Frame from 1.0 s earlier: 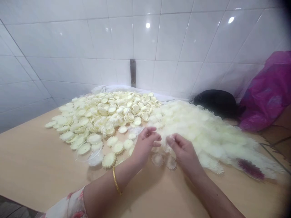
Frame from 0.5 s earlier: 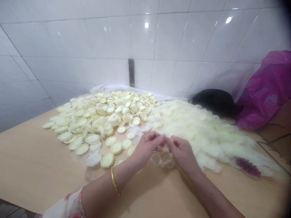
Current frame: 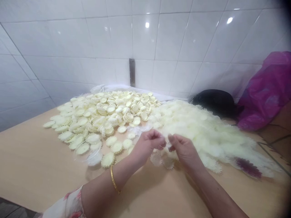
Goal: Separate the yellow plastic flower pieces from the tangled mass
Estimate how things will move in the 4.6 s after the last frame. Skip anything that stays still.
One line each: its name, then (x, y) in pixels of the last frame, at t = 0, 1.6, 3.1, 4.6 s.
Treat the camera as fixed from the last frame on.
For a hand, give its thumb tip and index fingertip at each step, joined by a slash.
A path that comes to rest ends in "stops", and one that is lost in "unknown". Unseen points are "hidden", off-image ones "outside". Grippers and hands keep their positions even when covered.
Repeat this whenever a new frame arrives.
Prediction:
maroon flower piece: (249, 168) (207, 138) (161, 135) (162, 133)
left hand: (165, 140)/(162, 141) (165, 136)/(164, 142) (161, 132)/(162, 138) (162, 130)/(168, 136)
right hand: (167, 136)/(173, 149) (212, 149)/(204, 140) (166, 137)/(167, 143) (167, 141)/(164, 140)

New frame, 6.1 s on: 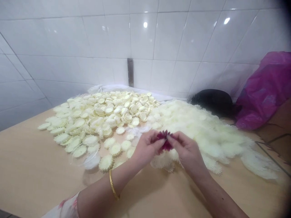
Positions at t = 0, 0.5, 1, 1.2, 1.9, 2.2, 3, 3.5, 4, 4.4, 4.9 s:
maroon flower piece: (165, 140) (218, 167) (285, 201) stops
stack of yellow plastic flower pieces: hidden hidden (133, 153) (133, 153) (133, 153) (133, 153) (127, 153) (158, 138) (158, 136) (161, 137) (159, 138)
left hand: (166, 140)/(165, 141) (156, 134)/(154, 139) (145, 124)/(142, 132) (144, 128)/(139, 134) (131, 116)/(129, 124) (130, 116)/(128, 124) (134, 118)/(132, 126) (155, 129)/(152, 139) (158, 130)/(153, 141) (157, 129)/(160, 139) (161, 137)/(159, 142)

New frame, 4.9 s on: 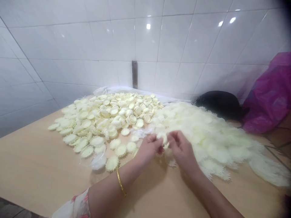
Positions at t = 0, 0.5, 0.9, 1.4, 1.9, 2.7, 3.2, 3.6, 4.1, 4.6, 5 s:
left hand: (166, 140)/(163, 144) (168, 138)/(163, 145) (166, 140)/(163, 144) (167, 138)/(165, 141) (169, 142)/(165, 143) (172, 146)/(166, 135) (166, 141)/(163, 145) (167, 139)/(162, 140) (167, 138)/(164, 142) (169, 145)/(165, 145) (168, 144)/(163, 143)
right hand: (167, 136)/(168, 141) (166, 138)/(168, 144) (168, 137)/(164, 137) (170, 138)/(168, 142) (171, 138)/(171, 143) (169, 138)/(172, 146) (169, 135)/(172, 143) (169, 137)/(171, 142) (170, 137)/(171, 143) (172, 133)/(173, 143) (178, 129)/(179, 140)

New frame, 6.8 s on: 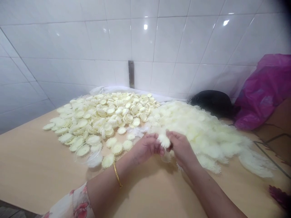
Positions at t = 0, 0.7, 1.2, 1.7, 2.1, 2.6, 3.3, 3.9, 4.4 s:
stack of yellow plastic flower pieces: (164, 140) (160, 137) (162, 140) (163, 139) (165, 139) (163, 142) (158, 133) (158, 136) (161, 139)
left hand: (161, 144)/(160, 143) (161, 140)/(155, 139) (162, 142)/(157, 142) (159, 143)/(157, 142) (160, 143)/(158, 142) (162, 143)/(159, 145) (157, 137)/(153, 138) (161, 138)/(157, 141) (164, 138)/(161, 145)
right hand: (167, 129)/(168, 140) (171, 128)/(173, 125) (163, 136)/(168, 142) (171, 127)/(173, 138) (180, 124)/(180, 134) (196, 119)/(194, 125) (182, 127)/(179, 132) (161, 136)/(161, 137) (164, 136)/(166, 142)

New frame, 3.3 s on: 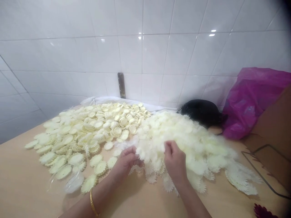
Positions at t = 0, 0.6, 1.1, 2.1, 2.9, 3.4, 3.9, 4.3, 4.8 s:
stack of yellow plastic flower pieces: (141, 152) (139, 158) (143, 160) (146, 161) (140, 161) (142, 158) (144, 161) (142, 167) (140, 164)
left hand: (140, 157)/(136, 158) (142, 160)/(139, 162) (145, 160)/(143, 166) (146, 163)/(139, 164) (142, 164)/(135, 169) (143, 161)/(140, 155) (144, 159)/(144, 154) (146, 161)/(143, 166) (144, 160)/(141, 161)
right hand: (165, 145)/(163, 149) (141, 159)/(142, 158) (146, 157)/(148, 164) (149, 154)/(150, 159) (173, 141)/(172, 150) (150, 151)/(155, 158) (151, 150)/(159, 162) (144, 157)/(149, 165) (160, 147)/(161, 145)

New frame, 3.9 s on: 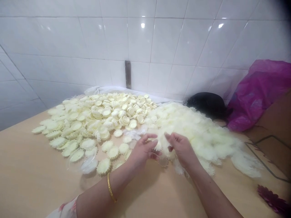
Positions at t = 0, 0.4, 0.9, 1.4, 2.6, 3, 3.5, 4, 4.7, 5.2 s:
stack of yellow plastic flower pieces: (159, 145) (157, 149) (153, 148) (152, 144) (156, 145) (158, 143) (157, 142) (159, 143) (156, 145) (158, 144)
left hand: (159, 142)/(157, 138) (161, 144)/(158, 149) (158, 144)/(153, 146) (155, 142)/(151, 137) (157, 139)/(155, 143) (158, 140)/(159, 143) (159, 143)/(158, 144) (161, 143)/(156, 145) (157, 140)/(154, 143) (159, 143)/(155, 141)
right hand: (166, 134)/(173, 146) (160, 139)/(164, 148) (173, 133)/(172, 131) (157, 143)/(155, 141) (157, 143)/(160, 142) (159, 140)/(161, 146) (160, 140)/(156, 142) (160, 138)/(161, 147) (158, 143)/(157, 148) (160, 141)/(163, 144)

